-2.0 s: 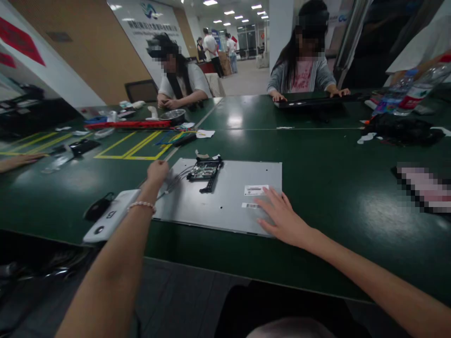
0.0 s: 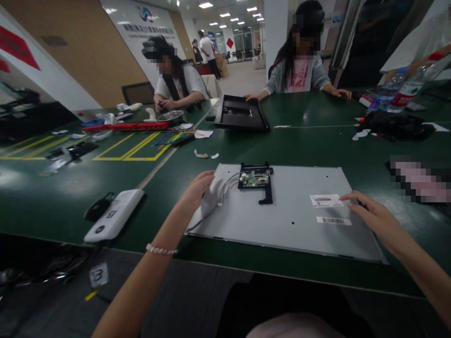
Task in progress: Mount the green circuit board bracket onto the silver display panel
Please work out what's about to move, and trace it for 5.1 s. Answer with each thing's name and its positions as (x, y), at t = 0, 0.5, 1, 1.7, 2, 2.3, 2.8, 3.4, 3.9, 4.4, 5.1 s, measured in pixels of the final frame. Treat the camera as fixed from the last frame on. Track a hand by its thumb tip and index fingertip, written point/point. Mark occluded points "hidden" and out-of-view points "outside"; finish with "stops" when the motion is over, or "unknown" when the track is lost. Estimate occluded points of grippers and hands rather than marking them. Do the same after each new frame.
silver display panel: (283, 208) (307, 205) (310, 204) stops
green circuit board bracket with cable: (255, 178) (255, 178) (255, 178) (279, 176) (279, 177) (282, 177) (285, 178) (297, 186) (302, 190) (302, 191) (301, 194)
left hand: (216, 178)/(217, 173) (241, 187)/(238, 175) (216, 160)/(213, 149) (275, 181)/(271, 160) (272, 190)/(270, 161) (276, 192)/(272, 163) (273, 194)/(273, 161) (283, 203)/(285, 168) (287, 208)/(290, 173) (285, 208)/(287, 171) unknown
right hand: (349, 204)/(341, 201) (365, 202)/(358, 197) unknown

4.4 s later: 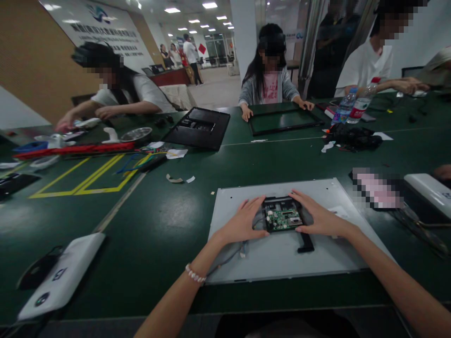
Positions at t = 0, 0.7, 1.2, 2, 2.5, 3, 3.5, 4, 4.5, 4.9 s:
long grey-white tape strip: (175, 179) (175, 179) (175, 179) (175, 179) (175, 179) (171, 181) (166, 184) stops

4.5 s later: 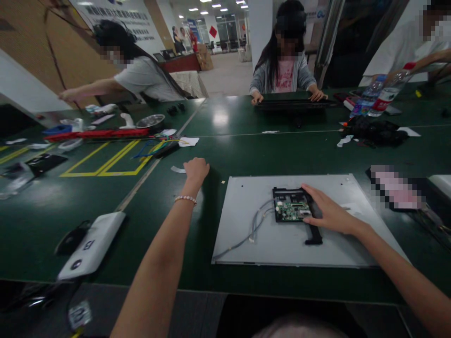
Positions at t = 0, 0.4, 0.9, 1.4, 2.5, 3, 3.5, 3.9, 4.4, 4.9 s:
short white tape piece: hidden hidden hidden (276, 193) (287, 197) stops
long grey-white tape strip: (178, 170) (178, 170) (178, 170) (178, 170) (178, 172) (189, 170) (216, 178) (258, 216) (265, 222) (264, 220)
left hand: (208, 165)/(202, 166) (227, 165)/(228, 168) (282, 189)/(281, 191) (280, 189)/(282, 187) (198, 176)/(195, 176) (198, 176)/(196, 167) (212, 178)/(216, 173) (268, 229)/(273, 222) (259, 224)/(258, 209) (262, 226)/(260, 212)
right hand: (306, 219)/(302, 187) (306, 219)/(303, 186) (305, 218)/(303, 186) (306, 218)/(302, 187) (307, 213)/(303, 188) (308, 213)/(304, 188) (310, 211)/(305, 187) (311, 211)/(306, 188) (297, 230)/(283, 214) (282, 252)/(268, 232)

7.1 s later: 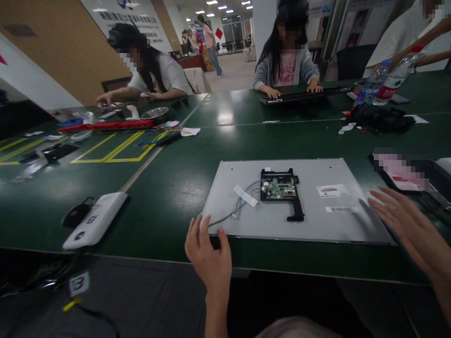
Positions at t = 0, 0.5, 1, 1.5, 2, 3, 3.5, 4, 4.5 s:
silver display panel: (289, 198) (247, 195) (231, 191) (204, 183) (204, 179) stops
green circuit board bracket with cable: (278, 187) (278, 187) (278, 187) (278, 187) (278, 187) (278, 187) (278, 187) (278, 187) (200, 170)
left hand: (219, 229)/(211, 217) (216, 234)/(209, 221) (213, 237)/(208, 225) (213, 236)/(212, 225) (215, 234)/(214, 224) (214, 232)/(209, 222) (220, 226)/(217, 214) (266, 183)/(266, 171) (213, 180)/(203, 168)
right hand: (387, 206)/(381, 191) (308, 230)/(307, 197) (276, 230)/(270, 206) (238, 222)/(238, 197) (235, 218)/(235, 197) (234, 223)/(232, 199) (232, 222)/(231, 199) (235, 223)/(228, 201) (234, 222)/(229, 206)

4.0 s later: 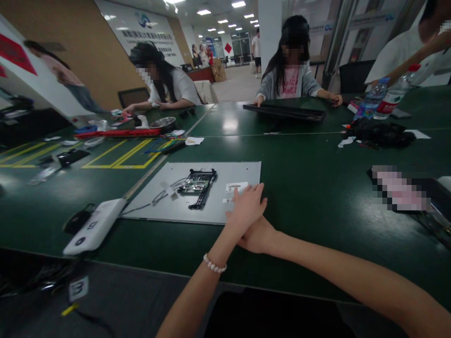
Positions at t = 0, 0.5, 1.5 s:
green circuit board bracket with cable: (197, 184) (201, 181) (186, 175)
left hand: (263, 197)/(264, 184) (213, 191)/(204, 179) (172, 178)/(165, 180)

